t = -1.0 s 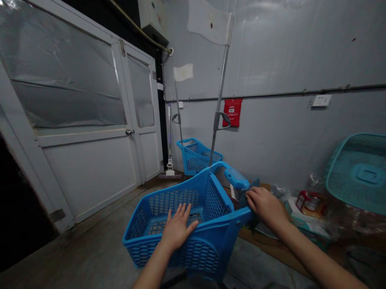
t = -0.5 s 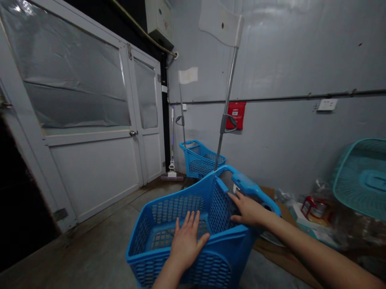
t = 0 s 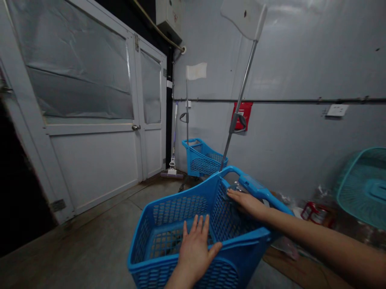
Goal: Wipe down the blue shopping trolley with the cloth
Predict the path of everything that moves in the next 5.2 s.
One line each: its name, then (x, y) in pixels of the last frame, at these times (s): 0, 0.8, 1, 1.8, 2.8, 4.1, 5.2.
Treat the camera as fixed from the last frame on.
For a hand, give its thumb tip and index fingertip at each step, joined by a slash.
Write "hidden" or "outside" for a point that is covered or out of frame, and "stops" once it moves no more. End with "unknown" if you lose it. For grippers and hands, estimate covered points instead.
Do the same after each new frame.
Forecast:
blue shopping trolley: (202, 237) (201, 235) (201, 236) (201, 226) (194, 225) (184, 217) (183, 206)
dark blue cloth: (236, 193) (229, 188) (240, 206) (218, 182) (236, 216) (236, 243) (194, 202)
left hand: (218, 243)/(208, 216) (224, 245)/(210, 218) (224, 246)/(210, 219) (224, 236)/(212, 215) (214, 227)/(206, 209) (183, 222)/(180, 199) (196, 209)/(184, 187)
right hand: (240, 206)/(225, 193) (230, 193)/(224, 193) (250, 212)/(237, 208) (221, 184)/(213, 178) (243, 219)/(231, 208) (240, 232)/(226, 222) (207, 203)/(195, 196)

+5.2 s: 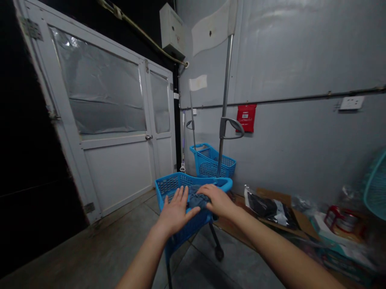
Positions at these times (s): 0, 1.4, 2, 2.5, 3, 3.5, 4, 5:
blue shopping trolley: (188, 205) (204, 212) (213, 215) (209, 217) (206, 214) (201, 211) (197, 211) (198, 206)
dark blue cloth: (198, 201) (237, 188) (206, 217) (251, 221) (234, 219) (234, 215) (222, 166) (233, 176)
left hand: (199, 207)/(189, 188) (195, 204)/(186, 188) (197, 204)/(189, 188) (198, 206)/(189, 189) (195, 206)/(187, 188) (188, 196)/(180, 183) (200, 205)/(193, 185) (207, 203)/(200, 185)
right hand: (209, 202)/(198, 195) (243, 178)/(239, 164) (206, 227)/(203, 199) (259, 223)/(247, 211) (248, 225)/(235, 210) (243, 220)/(235, 211) (228, 177)/(217, 175) (232, 190)/(230, 187)

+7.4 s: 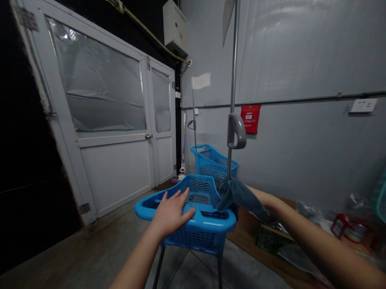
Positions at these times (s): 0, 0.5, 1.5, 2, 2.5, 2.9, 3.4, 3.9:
blue shopping trolley: (193, 213) (192, 213) (203, 238) (214, 241) (214, 241) (216, 241) (215, 239) (214, 235)
dark blue cloth: (231, 181) (223, 193) (214, 248) (201, 243) (249, 251) (238, 252) (215, 249) (263, 259)
left hand: (195, 210)/(190, 190) (193, 209)/(188, 189) (182, 226)/(171, 196) (181, 219)/(174, 193) (176, 217)/(170, 192) (177, 211)/(174, 189) (171, 211)/(168, 186) (210, 238)/(214, 211)

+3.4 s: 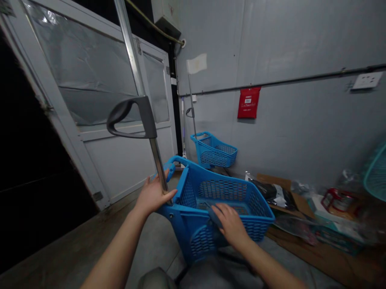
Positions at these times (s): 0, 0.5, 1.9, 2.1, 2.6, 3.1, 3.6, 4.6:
blue shopping trolley: (214, 210) (213, 207) (199, 202) (198, 203) (199, 205) (208, 210) (219, 213) (215, 211)
dark blue cloth: (214, 218) (255, 224) (222, 249) (215, 250) (240, 238) (216, 265) (240, 193) (261, 188)
left hand: (174, 190)/(170, 170) (209, 208)/(211, 187) (202, 203)/(198, 192) (194, 206)/(192, 191) (192, 209)/(193, 191) (187, 217)/(187, 200) (196, 227)/(197, 208) (188, 221)/(187, 204)
right hand: (224, 225)/(213, 207) (255, 221)/(250, 212) (223, 258)/(215, 235) (218, 265)/(206, 240) (239, 238)/(230, 230) (222, 273)/(213, 267) (246, 197)/(237, 192) (272, 191)/(261, 185)

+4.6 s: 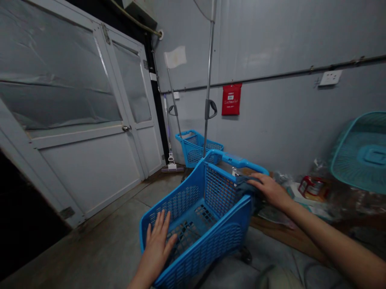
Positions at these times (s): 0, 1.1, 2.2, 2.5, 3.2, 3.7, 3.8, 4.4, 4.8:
blue shopping trolley: (202, 217) (202, 216) (202, 213) (202, 211) (201, 210) (201, 211) (199, 211) (197, 210) (193, 209)
dark blue cloth: (247, 186) (253, 184) (239, 180) (233, 181) (211, 168) (251, 169) (255, 170) (231, 192) (243, 176)
left hand: (173, 232)/(170, 213) (181, 234)/(175, 215) (184, 234)/(178, 214) (195, 253)/(195, 224) (194, 251)/(196, 228) (190, 240)/(191, 220) (190, 238)/(191, 219) (185, 239)/(184, 219) (179, 234)/(180, 216)
right hand: (257, 189)/(247, 184) (261, 183)/(252, 174) (240, 186)/(240, 175) (234, 178)/(232, 174) (216, 172)/(209, 164) (258, 171)/(245, 163) (261, 172)/(250, 164) (241, 193)/(228, 188) (248, 176)/(241, 172)

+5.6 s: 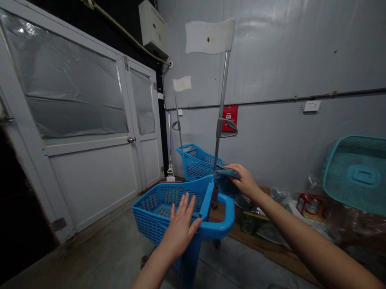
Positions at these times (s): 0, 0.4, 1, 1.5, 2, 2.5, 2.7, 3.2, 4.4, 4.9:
blue shopping trolley: (181, 215) (184, 207) (183, 206) (180, 208) (177, 212) (180, 210) (180, 210) (182, 211) (184, 209) (189, 218)
dark blue cloth: (226, 180) (201, 211) (216, 193) (211, 197) (211, 204) (210, 206) (207, 209) (182, 206) (216, 206) (226, 210)
left hand: (199, 218)/(195, 198) (195, 217)/(188, 194) (191, 216)/(183, 192) (188, 207)/(180, 191) (177, 206)/(169, 189) (167, 206)/(160, 189) (167, 208)/(161, 190) (165, 207)/(161, 192) (166, 204)/(161, 190) (196, 204)/(190, 186)
right hand: (228, 179)/(223, 174) (204, 231)/(196, 214) (215, 186)/(212, 183) (212, 195)/(209, 190) (224, 209)/(214, 201) (214, 213)/(211, 198) (206, 213)/(205, 197) (187, 220)/(183, 207) (214, 204)/(214, 200) (228, 206)/(225, 202)

